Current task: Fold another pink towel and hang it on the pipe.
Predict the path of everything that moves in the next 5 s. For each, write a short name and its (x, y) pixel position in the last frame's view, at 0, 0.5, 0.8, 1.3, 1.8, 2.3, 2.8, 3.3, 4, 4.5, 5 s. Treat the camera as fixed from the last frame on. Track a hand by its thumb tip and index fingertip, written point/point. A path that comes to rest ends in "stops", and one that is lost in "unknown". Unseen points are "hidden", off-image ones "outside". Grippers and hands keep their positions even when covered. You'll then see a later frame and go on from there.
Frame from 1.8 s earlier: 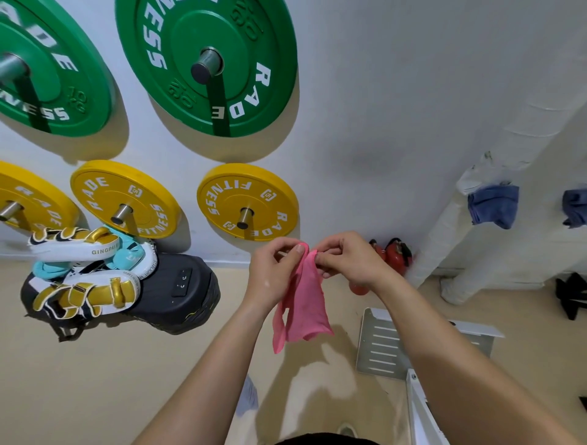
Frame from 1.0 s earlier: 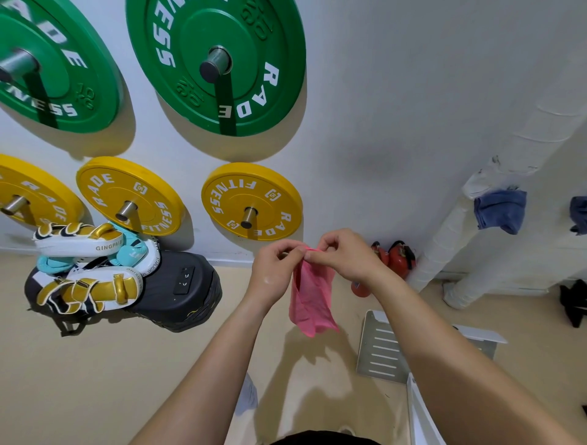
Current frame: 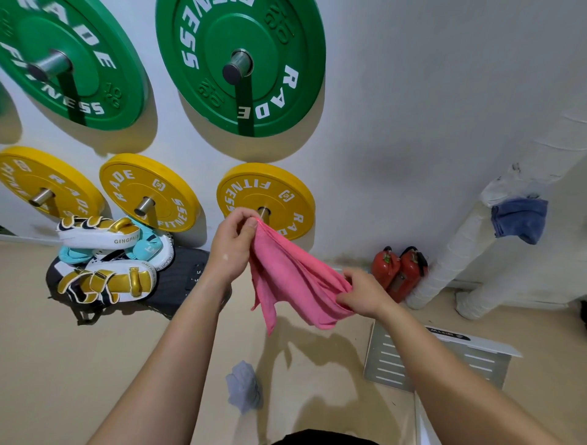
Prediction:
pink towel: (293, 280) (296, 288) (295, 285) (290, 284) (312, 273) (317, 291) (321, 314) (314, 323) (324, 303) (294, 300) (300, 280)
left hand: (253, 220)/(261, 223) (232, 230)/(237, 234) (235, 227)/(241, 230) (231, 229)/(236, 233) (247, 240)/(251, 249) (256, 254)/(258, 259) (316, 278)/(317, 277) (313, 291)/(314, 286) (300, 303)/(294, 297) (286, 275)/(273, 273) (295, 259)/(282, 235)
right hand: (341, 298)/(341, 294) (342, 287)/(330, 277) (346, 282)/(330, 270) (343, 297)/(357, 292) (382, 241)/(377, 243) (378, 248)/(387, 256) (321, 282)/(321, 287) (317, 292)/(313, 283) (327, 271)/(321, 267) (335, 273)/(332, 273) (313, 249)/(311, 247)

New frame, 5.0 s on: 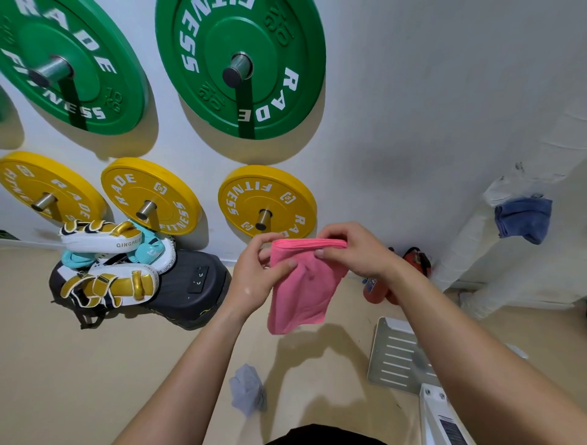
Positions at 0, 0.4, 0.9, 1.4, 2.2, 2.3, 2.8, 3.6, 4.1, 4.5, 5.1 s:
pink towel: (303, 284) (311, 263) (304, 287) (322, 262) (316, 315) (316, 314) (328, 298) (464, 249) outside outside outside
left hand: (298, 264)/(284, 238) (298, 277)/(295, 274) (297, 282)/(296, 273) (261, 293)/(260, 298) (313, 279)/(313, 280) (314, 279)/(315, 281) (322, 290)/(338, 281) (435, 219)/(426, 224) outside outside outside
right hand: (315, 253)/(313, 251) (328, 221)/(324, 216) (329, 239)/(331, 247) (366, 200)/(368, 210) (316, 285)/(312, 288) (318, 285)/(312, 288) (326, 292)/(328, 281) (498, 221)/(492, 227) outside outside outside

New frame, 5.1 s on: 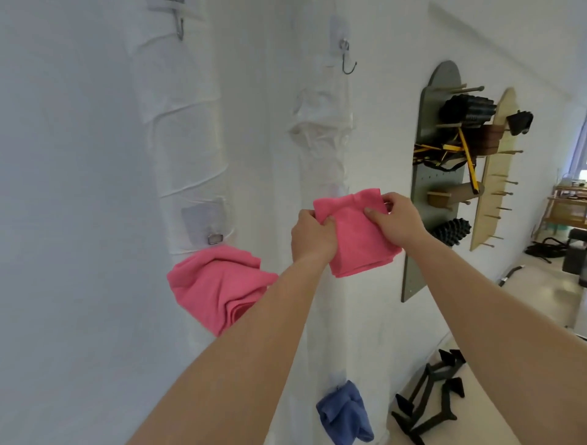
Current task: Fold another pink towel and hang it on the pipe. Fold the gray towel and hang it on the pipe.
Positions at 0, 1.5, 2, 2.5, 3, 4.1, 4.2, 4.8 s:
pink towel: (356, 233) (367, 232) (381, 241) hidden hidden hidden hidden hidden
left hand: (328, 216)/(322, 217) (351, 218)/(341, 208) (227, 238)/(223, 213) unknown
right hand: (366, 208)/(374, 200) (372, 218)/(366, 201) (271, 234)/(272, 217) unknown

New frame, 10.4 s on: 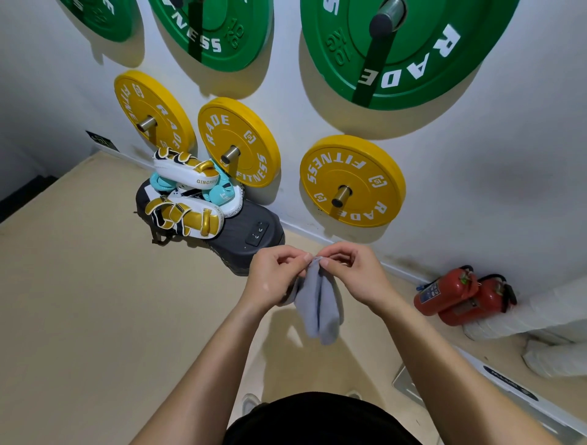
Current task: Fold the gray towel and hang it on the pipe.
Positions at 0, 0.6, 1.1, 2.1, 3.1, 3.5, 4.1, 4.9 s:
gray towel: (317, 298) (330, 245) (324, 247) (317, 273) (317, 293) (316, 285) (315, 254) (309, 218)
left hand: (308, 258)/(309, 261) (296, 275)/(296, 273) (239, 250)/(250, 244) (276, 236)/(271, 244) (308, 283)/(321, 271) (278, 275)/(279, 269) (299, 231)/(295, 205) (301, 256)/(299, 245)
right hand: (322, 262)/(317, 259) (347, 174)/(344, 172) (387, 201)/(383, 203) (375, 238)/(371, 240) (321, 274)/(324, 269) (337, 266)/(336, 264) (342, 234)/(338, 214) (297, 142)/(306, 136)

